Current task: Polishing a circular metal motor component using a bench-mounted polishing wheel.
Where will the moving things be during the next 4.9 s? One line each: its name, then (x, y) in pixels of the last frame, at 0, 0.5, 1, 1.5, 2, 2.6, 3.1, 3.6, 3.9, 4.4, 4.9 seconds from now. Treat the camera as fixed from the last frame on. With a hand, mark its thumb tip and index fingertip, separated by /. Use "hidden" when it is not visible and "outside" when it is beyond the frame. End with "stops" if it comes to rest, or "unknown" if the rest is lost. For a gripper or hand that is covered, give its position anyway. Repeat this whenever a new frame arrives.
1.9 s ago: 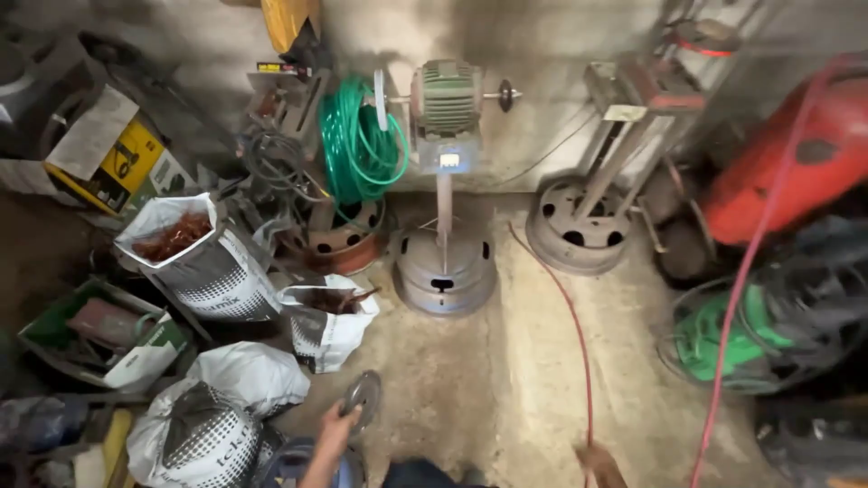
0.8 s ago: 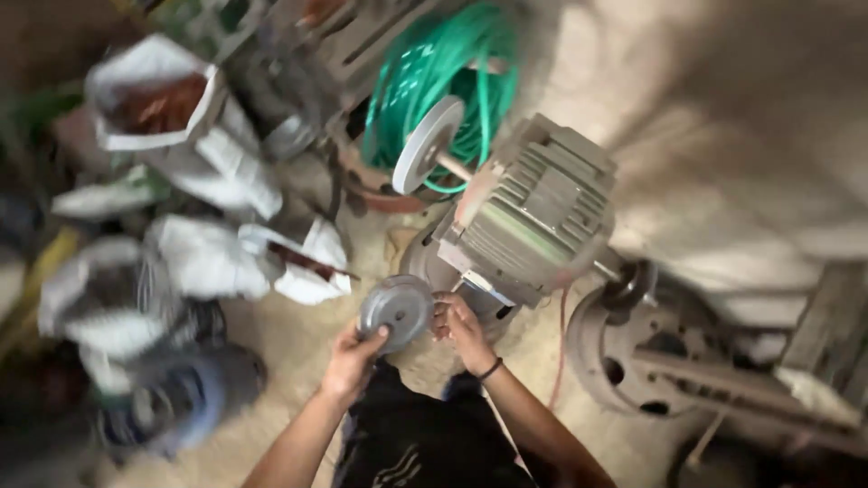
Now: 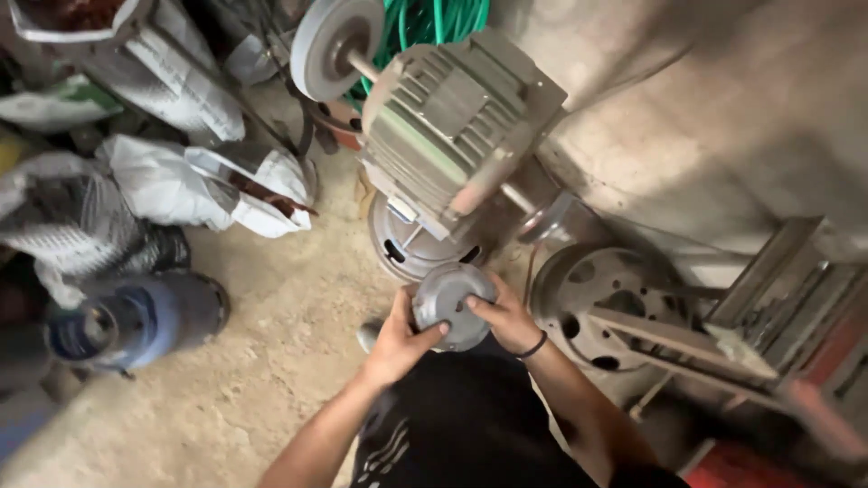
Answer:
round grey metal motor cover: (454, 306) (535, 281) (542, 273) (543, 268) (544, 268) (550, 271) (551, 267) (547, 297) (540, 284) (547, 274) (548, 274)
left hand: (449, 323)/(430, 287) (568, 293)/(534, 264) (581, 285)/(549, 263) (598, 282)/(560, 269) (606, 280)/(560, 269) (593, 279)/(555, 271) (570, 267)/(542, 260) (559, 298)/(544, 280) (571, 293)/(537, 264) (573, 274)/(540, 248) (570, 274)/(549, 250)
right hand: (461, 296)/(466, 268) (533, 264)/(520, 246) (534, 257)/(520, 242) (537, 260)/(520, 244) (538, 258)/(524, 249) (549, 256)/(537, 251) (555, 251)/(550, 256) (546, 284)/(532, 269) (539, 269)/(524, 260) (545, 255)/(534, 253) (548, 257)/(529, 255)

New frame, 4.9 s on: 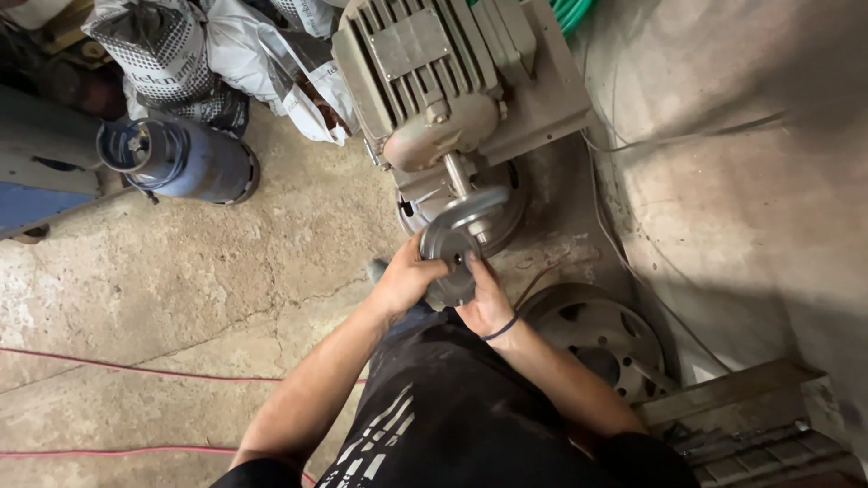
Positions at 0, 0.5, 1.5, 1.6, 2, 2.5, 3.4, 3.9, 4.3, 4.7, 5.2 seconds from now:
round grey metal motor cover: (450, 266) (451, 263) (430, 264) (426, 267) (430, 256) (433, 246) (431, 266) (433, 262) (421, 256) (419, 252) (404, 266)
left hand: (454, 270)/(455, 241) (458, 264)/(458, 237) (433, 277)/(433, 243) (433, 280)/(430, 243) (438, 288)/(441, 241) (441, 282)/(446, 250) (434, 285)/(429, 267) (446, 277)/(430, 259) (418, 254)/(419, 230) (411, 243)/(418, 225) (408, 276)/(403, 246)
right hand: (469, 254)/(454, 243) (473, 253)/(453, 242) (444, 259)/(438, 257) (441, 258)/(437, 253) (450, 252)/(442, 246) (452, 249)/(437, 248) (448, 258)/(450, 243) (450, 250)/(447, 244) (438, 268)/(447, 244) (431, 268)/(452, 238) (425, 276)/(430, 251)

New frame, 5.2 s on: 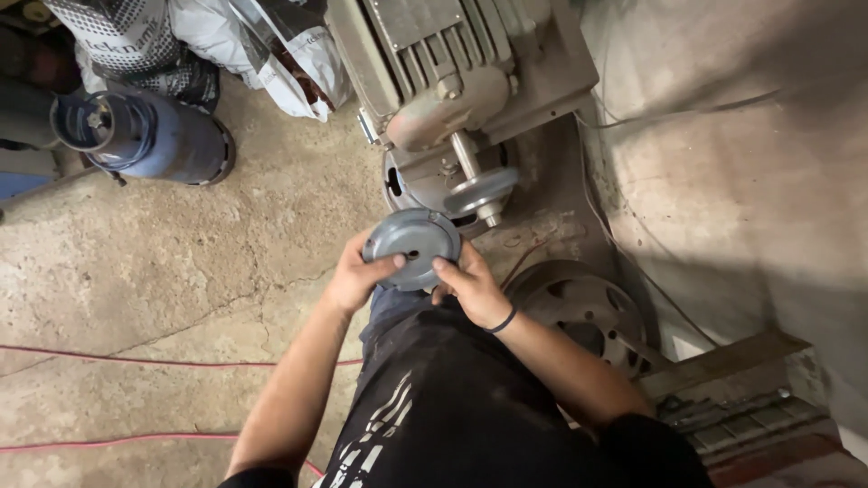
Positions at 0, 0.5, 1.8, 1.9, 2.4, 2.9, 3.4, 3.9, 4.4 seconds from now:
round grey metal motor cover: (412, 251) (440, 243) (448, 246) (450, 243) (426, 258) (405, 235) (404, 226) (412, 241) (425, 248)
left hand: (420, 262)/(412, 230) (458, 269)/(431, 214) (468, 274)/(445, 244) (467, 269)/(445, 237) (425, 257)/(419, 231) (404, 241)/(386, 208) (403, 224)/(394, 199) (413, 237)/(406, 215) (426, 248)/(421, 222)
right hand: (432, 260)/(436, 234) (454, 239)/(452, 225) (465, 248)/(464, 236) (467, 246)/(463, 236) (432, 260)/(430, 225) (409, 245)/(422, 230) (403, 230)/(420, 230) (412, 242)/(429, 244) (426, 251)/(439, 249)

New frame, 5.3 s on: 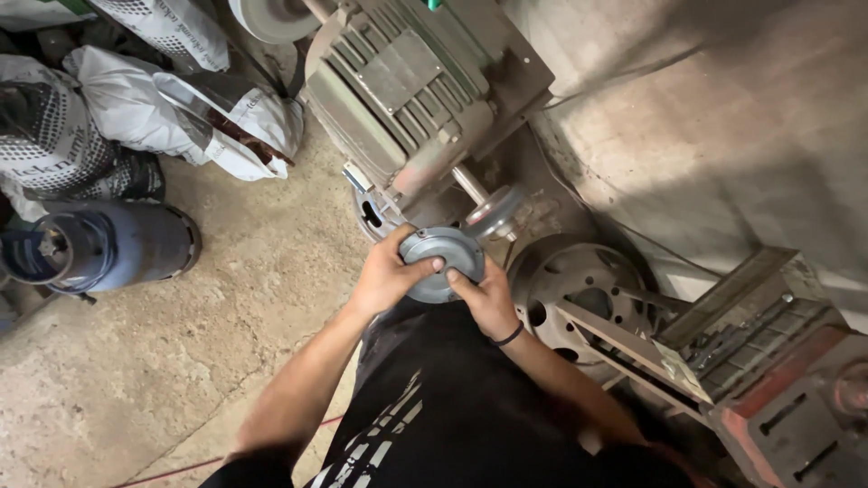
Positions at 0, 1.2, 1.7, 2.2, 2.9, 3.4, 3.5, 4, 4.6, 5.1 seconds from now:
round grey metal motor cover: (441, 264) (454, 284) (449, 275) (460, 270) (474, 282) (469, 278) (467, 279) (477, 275) (487, 266) (486, 259)
left hand: (446, 264)/(430, 243) (468, 278)/(460, 254) (456, 268)/(454, 237) (468, 260)/(461, 231) (484, 290)/(454, 250) (480, 284)/(448, 242) (482, 290)/(450, 245) (510, 292)/(460, 250) (515, 271)/(473, 250) (514, 260)/(482, 244)
right hand: (445, 266)/(455, 254) (472, 278)/(472, 275) (459, 270)/(459, 255) (468, 264)/(467, 254) (484, 262)/(470, 254) (482, 262)/(470, 255) (482, 263)/(468, 259) (493, 255)/(467, 255) (499, 240)/(493, 261) (501, 249)/(487, 263)

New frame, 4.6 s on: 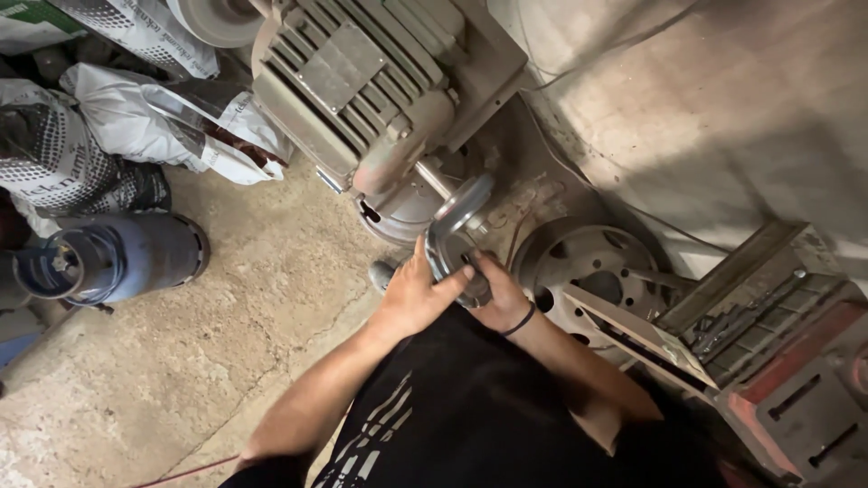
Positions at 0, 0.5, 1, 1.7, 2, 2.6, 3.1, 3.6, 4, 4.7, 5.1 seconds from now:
round grey metal motor cover: (457, 263) (460, 255) (462, 251) (462, 253) (453, 273) (414, 267) (411, 263) (424, 269) (438, 269) (449, 265) (438, 266)
left hand: (480, 268)/(442, 247) (481, 255)/(453, 239) (492, 247)/(468, 234) (485, 253)/(468, 239) (466, 278)/(453, 247) (415, 288)/(406, 258) (408, 266)/(394, 245) (425, 267)/(411, 246) (440, 268)/(430, 247) (457, 260)/(448, 248) (443, 266)/(435, 252)
right hand: (472, 234)/(465, 257) (479, 242)/(466, 257) (481, 242)/(474, 254) (482, 241)/(471, 252) (471, 245)/(461, 256) (429, 263)/(431, 243) (430, 261)/(435, 243) (441, 264)/(447, 249) (450, 262)/(456, 251) (462, 260)/(468, 256) (450, 263)/(456, 260)

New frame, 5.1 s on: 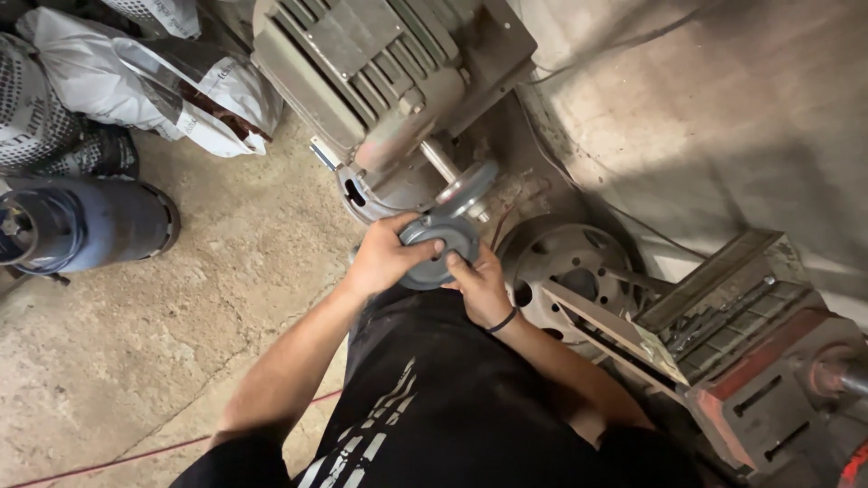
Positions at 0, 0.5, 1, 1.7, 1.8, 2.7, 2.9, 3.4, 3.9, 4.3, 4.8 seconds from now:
round grey metal motor cover: (437, 251) (415, 247) (421, 248) (441, 249) (443, 248) (411, 243) (406, 244) (422, 256) stops
left hand: (444, 250)/(436, 236) (418, 245)/(409, 230) (423, 247)/(414, 231) (445, 247)/(437, 232) (446, 247)/(438, 232) (413, 240)/(405, 221) (408, 249)/(400, 233) (422, 260)/(413, 234) (422, 239)/(426, 214) stops
right hand: (448, 249)/(453, 246) (428, 243)/(434, 239) (434, 247)/(439, 240) (449, 248)/(451, 246) (450, 248)/(452, 246) (420, 239)/(424, 238) (413, 244)/(419, 233) (440, 242)/(433, 226) (448, 263)/(449, 235) (438, 267)/(444, 240) (438, 267)/(445, 239)

